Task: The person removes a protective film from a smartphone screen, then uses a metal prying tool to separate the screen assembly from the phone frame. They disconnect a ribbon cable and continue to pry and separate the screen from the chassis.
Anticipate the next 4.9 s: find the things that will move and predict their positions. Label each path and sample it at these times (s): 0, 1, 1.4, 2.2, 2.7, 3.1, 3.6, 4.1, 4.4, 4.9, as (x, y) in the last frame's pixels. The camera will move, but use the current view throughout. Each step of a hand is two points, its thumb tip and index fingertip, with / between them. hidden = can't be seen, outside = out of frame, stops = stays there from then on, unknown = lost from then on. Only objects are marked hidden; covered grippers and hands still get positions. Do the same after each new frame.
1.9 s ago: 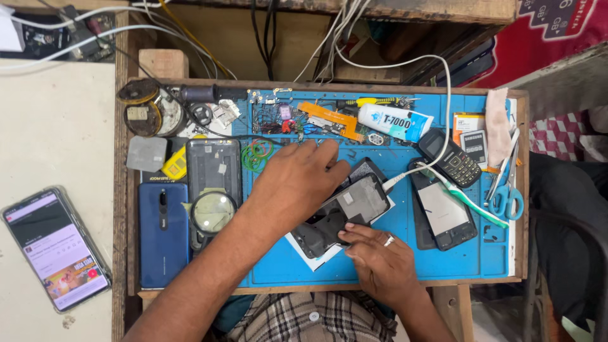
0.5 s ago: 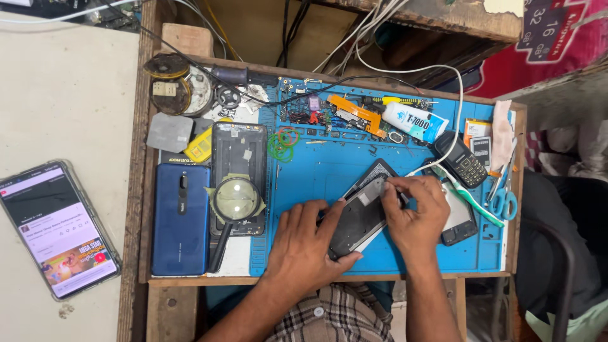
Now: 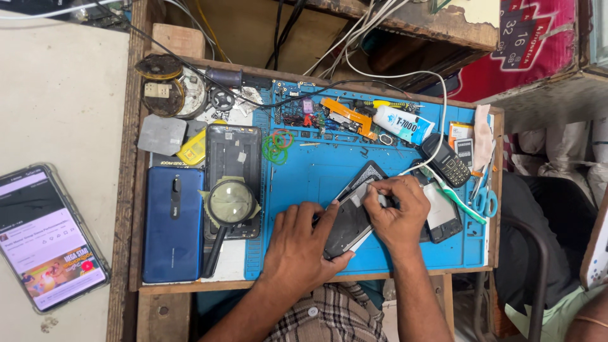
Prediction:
left hand: (349, 258)/(334, 204) (350, 256)/(336, 204) (350, 258)/(336, 204) (347, 259)/(333, 205) (346, 259)/(332, 206) (345, 260)/(327, 202) (347, 258)/(329, 206) (347, 260)/(323, 198) stops
right hand: (370, 187)/(375, 186) (381, 184)/(384, 183) (381, 183)/(384, 184) (377, 184)/(382, 183) (362, 195)/(368, 193) (352, 204)/(356, 202) (350, 209)/(351, 210) (358, 203)/(364, 202) (348, 217)/(351, 215) (344, 215)/(347, 213)

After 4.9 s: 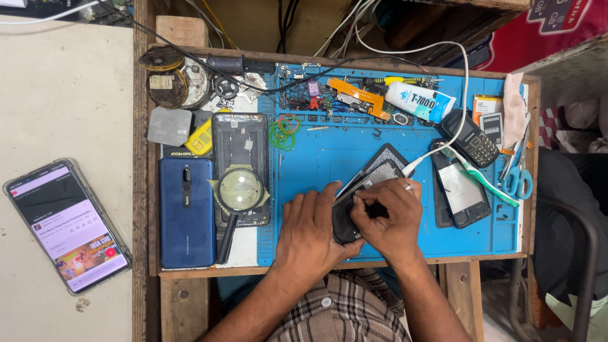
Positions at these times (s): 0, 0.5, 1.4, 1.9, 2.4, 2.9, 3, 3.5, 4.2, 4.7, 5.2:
left hand: (360, 242)/(334, 183) (361, 245)/(336, 185) (361, 242)/(335, 183) (361, 244)/(334, 181) (361, 243)/(334, 180) (362, 244)/(334, 182) (361, 243)/(334, 182) (359, 251)/(325, 178) (347, 239)/(334, 192) (351, 244)/(332, 192) (351, 244)/(329, 193)
right hand: (357, 199)/(360, 197) (359, 195)/(364, 194) (366, 187)/(371, 185) (388, 165)/(395, 168) (395, 169)/(400, 169) (390, 170)/(395, 170) (389, 170)/(394, 171) (357, 192)/(363, 191) (346, 203)/(351, 201) (352, 193)/(357, 194) (404, 186)/(410, 185)

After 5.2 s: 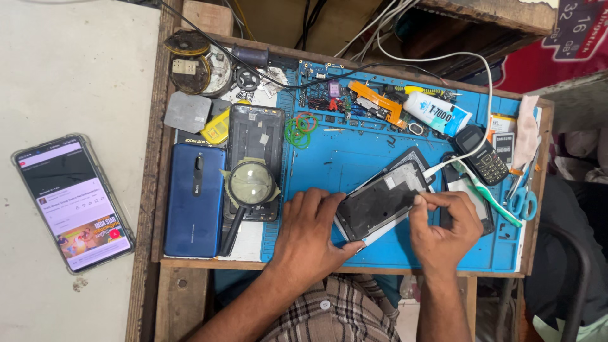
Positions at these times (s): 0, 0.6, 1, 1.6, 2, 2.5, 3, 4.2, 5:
black smartphone frame: (382, 201) (378, 203) (378, 203) (378, 203) (374, 203) (369, 202) (366, 202) (360, 203) (360, 204)
thin metal prying tool: hidden hidden hidden hidden (345, 184) (340, 188) (336, 189) (331, 190) (330, 191)
left hand: (358, 249)/(341, 195) (358, 259)/(333, 188) (305, 168)/(307, 154) (333, 188)/(333, 179) (336, 190)/(335, 184) (336, 197)/(337, 186) (331, 196)/(333, 185) (326, 199)/(329, 188) (328, 200)/(328, 190)
right hand: (416, 196)/(423, 196) (403, 222)/(406, 219) (386, 234)/(389, 228) (389, 227)/(396, 220) (358, 190)/(357, 181) (351, 191)/(350, 184) (348, 190)/(346, 185) (341, 193)/(339, 186) (342, 193)/(337, 185)

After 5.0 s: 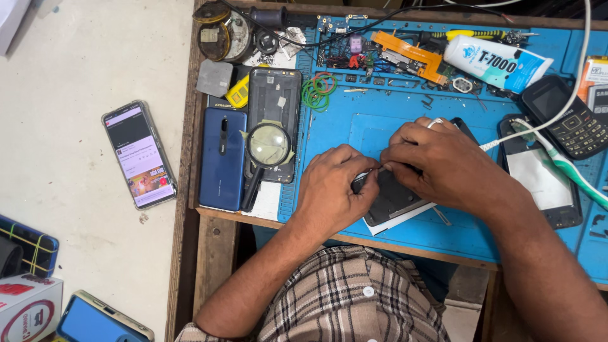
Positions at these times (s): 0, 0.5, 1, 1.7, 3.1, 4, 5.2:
black smartphone frame: (407, 184) (407, 186) (407, 184) (405, 185) (400, 187) (396, 189) (394, 191)
left hand: (373, 177)/(374, 166) (372, 176)/(374, 166) (372, 178)/(373, 165) (372, 177)/(372, 166) (369, 173)/(371, 165) (370, 190)/(363, 162) (366, 192)/(359, 163)
right hand: (392, 172)/(388, 163) (390, 172)/(388, 162) (390, 174)/(389, 165) (391, 172)/(391, 165) (380, 169)/(378, 158) (383, 174)/(383, 165) (387, 180)/(381, 171)

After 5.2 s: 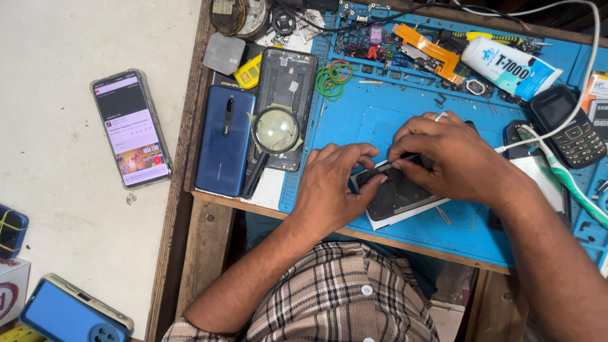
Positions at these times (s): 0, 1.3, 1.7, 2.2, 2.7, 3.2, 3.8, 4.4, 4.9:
thin metal prying tool: (383, 163) (387, 166) (387, 166) (386, 167) (385, 167) (387, 166) (398, 163) stops
left hand: (379, 182)/(375, 151) (382, 180)/(381, 162) (383, 178)/(383, 162) (382, 179)/(382, 161) (382, 178)/(381, 162) (383, 179)/(382, 163) (385, 179)/(385, 166) stops
right hand: (401, 171)/(395, 161) (400, 166)/(395, 159) (397, 166)/(393, 159) (394, 168)/(397, 159) (394, 166)/(397, 157) (400, 169)/(399, 159) (415, 160)/(408, 151) (402, 169)/(403, 158) (404, 164)/(406, 157)

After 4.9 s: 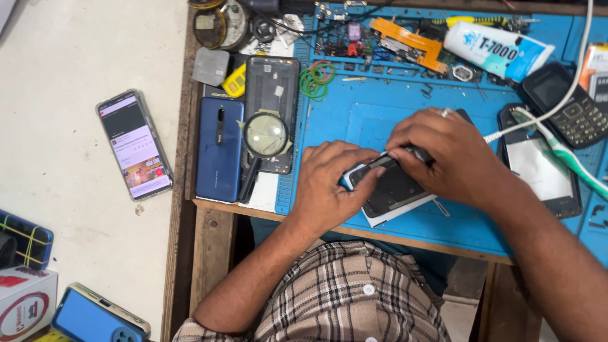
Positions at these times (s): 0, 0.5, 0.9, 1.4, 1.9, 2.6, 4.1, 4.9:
left hand: (379, 174)/(375, 159) (379, 174)/(376, 163) (379, 170)/(374, 165) (386, 172)/(377, 164) (374, 170)/(371, 160) (375, 166)/(372, 158) (378, 185)/(366, 162) (379, 187)/(374, 161)

